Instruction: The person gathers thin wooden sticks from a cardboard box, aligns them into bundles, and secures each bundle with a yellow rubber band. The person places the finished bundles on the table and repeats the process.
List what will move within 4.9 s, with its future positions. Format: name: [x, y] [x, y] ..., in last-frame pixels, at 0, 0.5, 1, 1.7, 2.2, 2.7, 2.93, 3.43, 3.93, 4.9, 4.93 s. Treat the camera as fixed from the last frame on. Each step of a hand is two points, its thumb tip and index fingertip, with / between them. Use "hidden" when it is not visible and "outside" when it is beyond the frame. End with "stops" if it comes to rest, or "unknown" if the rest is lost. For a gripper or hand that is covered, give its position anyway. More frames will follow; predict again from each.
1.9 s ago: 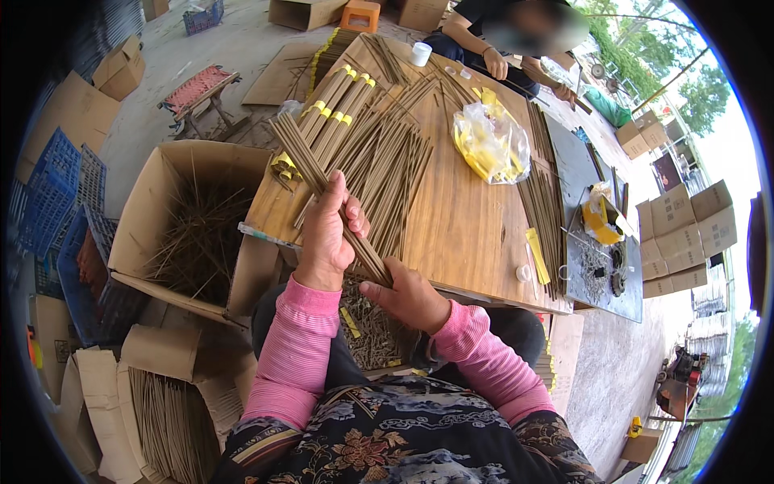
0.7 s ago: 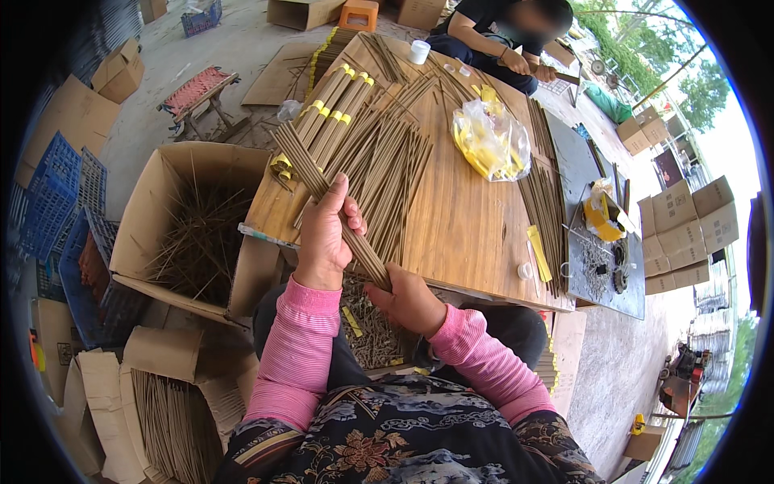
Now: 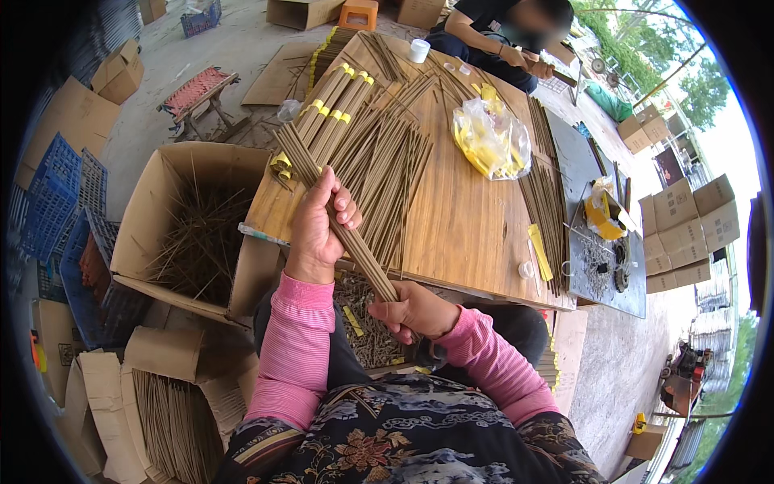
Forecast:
single thin brown stick: hidden hidden hidden hidden [409, 174] [392, 179] [401, 172] [350, 216] hidden hidden hidden
left hand: [326, 169]/[332, 192] [325, 168]/[334, 189] [350, 179]/[354, 201] [318, 169]/[326, 197] [320, 169]/[329, 196] [321, 169]/[330, 197] [322, 169]/[333, 194] [326, 171]/[339, 193] [325, 170]/[334, 195] [334, 172]/[338, 191] [338, 173]/[341, 192]
right hand: [372, 310]/[378, 311] [374, 302]/[386, 306] [376, 301]/[389, 305] [404, 232]/[414, 235] [402, 230]/[417, 236] [397, 231]/[411, 234] [411, 225]/[417, 229] [389, 278]/[386, 254] [386, 290]/[377, 262] [364, 300]/[377, 300] [364, 298]/[377, 298]

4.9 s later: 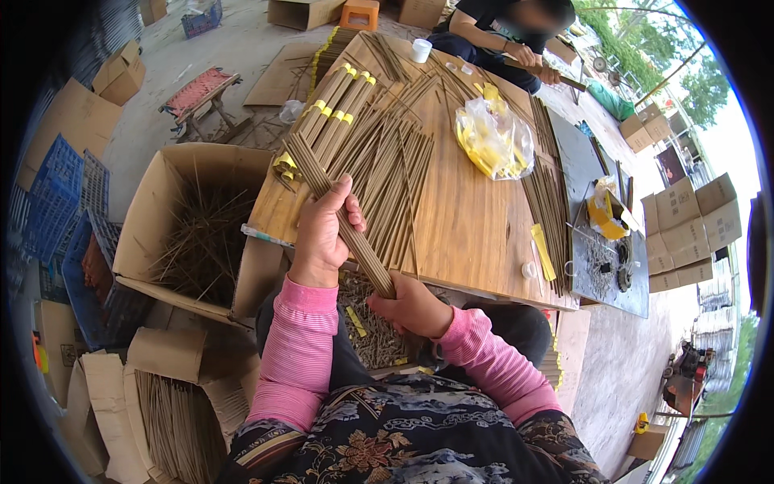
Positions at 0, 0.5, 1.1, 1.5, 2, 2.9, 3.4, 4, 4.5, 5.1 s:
bundle of thin brown sticks: [346, 226] [352, 231] [350, 217] [343, 218] [332, 217] [327, 214] [343, 222] [344, 213] [348, 211] [333, 214]
left hand: [340, 174]/[344, 193] [338, 175]/[342, 204] [353, 183]/[358, 214] [337, 177]/[347, 209] [316, 172]/[328, 195] [317, 175]/[319, 206] [333, 173]/[339, 196] [345, 177]/[355, 201] [354, 180]/[362, 201] [319, 170]/[333, 196]
right hand: [368, 299]/[381, 299] [368, 309]/[378, 312] [363, 291]/[376, 287] [384, 268]/[389, 261] [394, 280]/[402, 275] [392, 233]/[397, 228] [368, 274]/[387, 271] [379, 267]/[396, 246] [384, 266]/[397, 259] [406, 289]/[412, 283]

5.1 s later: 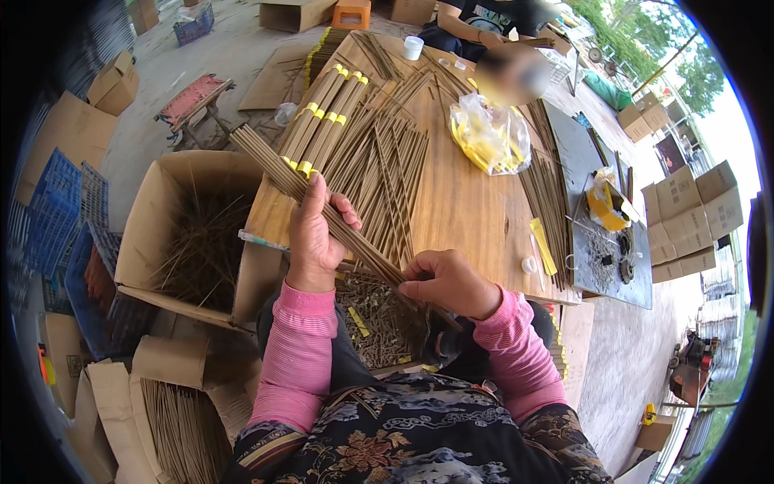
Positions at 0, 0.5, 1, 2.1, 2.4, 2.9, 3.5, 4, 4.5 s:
bundle of thin brown sticks: [327, 217] [308, 216] [311, 211] [466, 195] [463, 203] [460, 245] [475, 198] [470, 190] [465, 184]
single thin brown stick: hidden [447, 216] [394, 187] hidden hidden hidden hidden hidden hidden
left hand: [310, 174]/[326, 199] [285, 172]/[298, 197] [299, 171]/[307, 199] [496, 201]/[477, 211] [521, 221]/[500, 233] [509, 145]/[499, 190] [558, 197]/[531, 199] [544, 108]/[544, 139] [533, 103]/[541, 124]
right hand: [403, 290]/[409, 283] [454, 255]/[457, 257] [384, 204]/[392, 201] [479, 249]/[481, 221] [440, 268]/[442, 251] [435, 307]/[433, 298] [431, 230]/[430, 223] [423, 223]/[425, 221] [424, 220]/[425, 218]

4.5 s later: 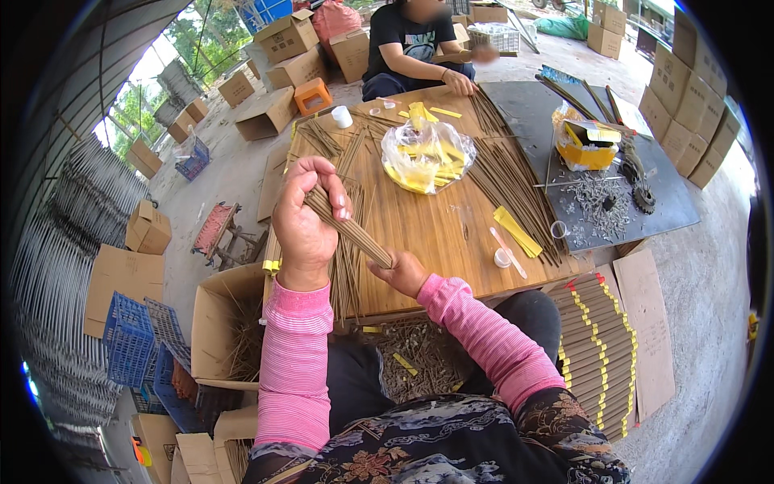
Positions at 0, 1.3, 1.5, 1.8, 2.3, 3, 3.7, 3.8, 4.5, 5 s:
bundle of thin brown sticks: [353, 232] [344, 249] [326, 254] [321, 253] [340, 269] [443, 285] [449, 287] [448, 287] [436, 316] [423, 351]
left hand: [301, 170]/[328, 171] [367, 238]/[368, 246] [340, 227]/[342, 236] [337, 232]/[338, 238] [384, 280]/[381, 283] [436, 330]/[425, 313] [428, 343]/[428, 327] [428, 339]/[426, 321] [400, 346]/[421, 343] [391, 367]/[414, 388]
right hand: [369, 267]/[376, 263] [362, 316]/[372, 319] [358, 330]/[374, 334] [368, 335]/[380, 337] [399, 318]/[387, 260] [422, 265]/[428, 290] [428, 273]/[436, 297] [431, 267]/[438, 291] [423, 276]/[433, 305] [421, 302]/[429, 329]

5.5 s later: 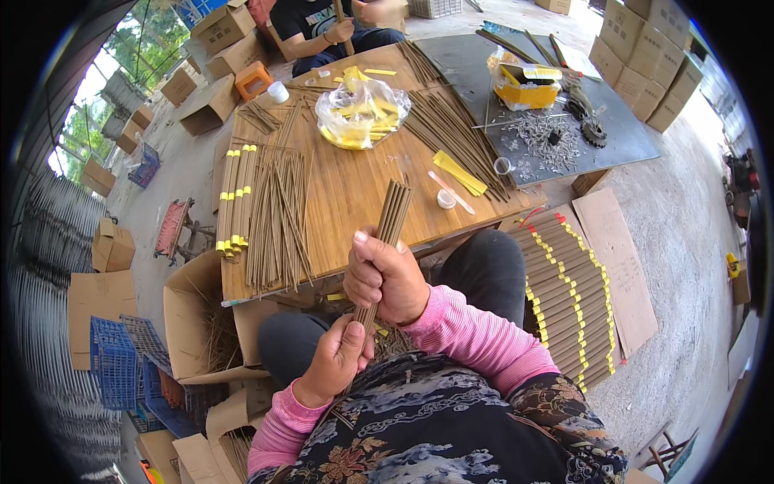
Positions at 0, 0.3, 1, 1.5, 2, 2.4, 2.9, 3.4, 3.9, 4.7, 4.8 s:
bundle of thin brown sticks: [373, 288] [354, 277] [350, 259] [344, 265] [337, 286] [336, 293] [337, 294] [340, 295] [343, 293] [351, 293] [355, 299]
yellow paper band: hidden hidden [461, 175] [390, 255] [337, 315] [338, 325] [336, 320] [338, 317] [340, 314] [329, 301] [328, 307]
left hand: [356, 324]/[375, 331] [339, 304]/[358, 318] [335, 279]/[356, 296] [330, 288]/[352, 303] [324, 309]/[346, 314] [321, 314]/[346, 323] [326, 319]/[344, 297] [322, 323]/[344, 295] [325, 314]/[356, 323] [343, 322]/[340, 289] [347, 324]/[348, 289]
right hand: [361, 232]/[362, 257] [420, 141]/[403, 147] [466, 173]/[471, 175] [398, 259]/[387, 264] [351, 320]/[354, 316] [348, 328]/[352, 328] [338, 323]/[349, 325] [341, 321]/[359, 320] [346, 320]/[360, 322] [352, 322]/[353, 317] [356, 328]/[347, 323]

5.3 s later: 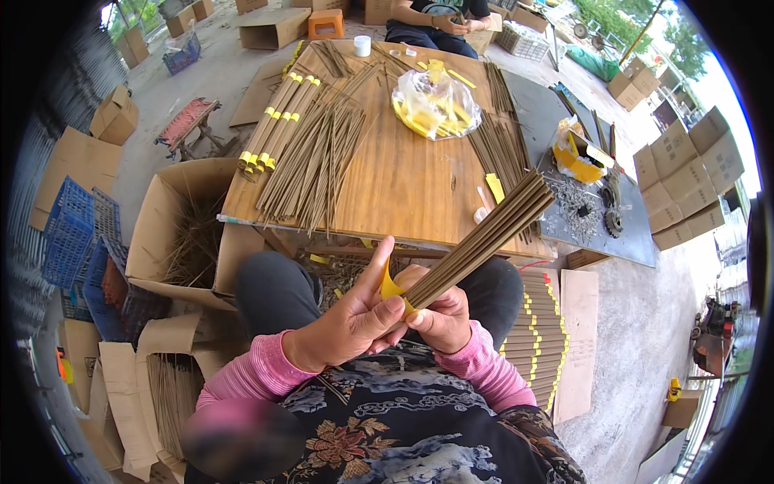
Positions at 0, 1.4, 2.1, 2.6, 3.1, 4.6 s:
bundle of thin brown sticks: [429, 288] [422, 250] [422, 251] [420, 241] [413, 239] [409, 235]
yellow paper band: [394, 294] [375, 274] [388, 286] [409, 279] [400, 264] [398, 259]
left hand: [399, 300]/[395, 246] [395, 275]/[405, 251] [402, 288]/[405, 244] [393, 270]/[406, 231] [392, 275]/[399, 228] [396, 261]/[410, 251]
right hand: [412, 317]/[398, 297] [409, 261]/[400, 257] [407, 262]/[398, 259] [407, 252]/[402, 245] [402, 269]/[395, 241] [405, 275]/[412, 246]

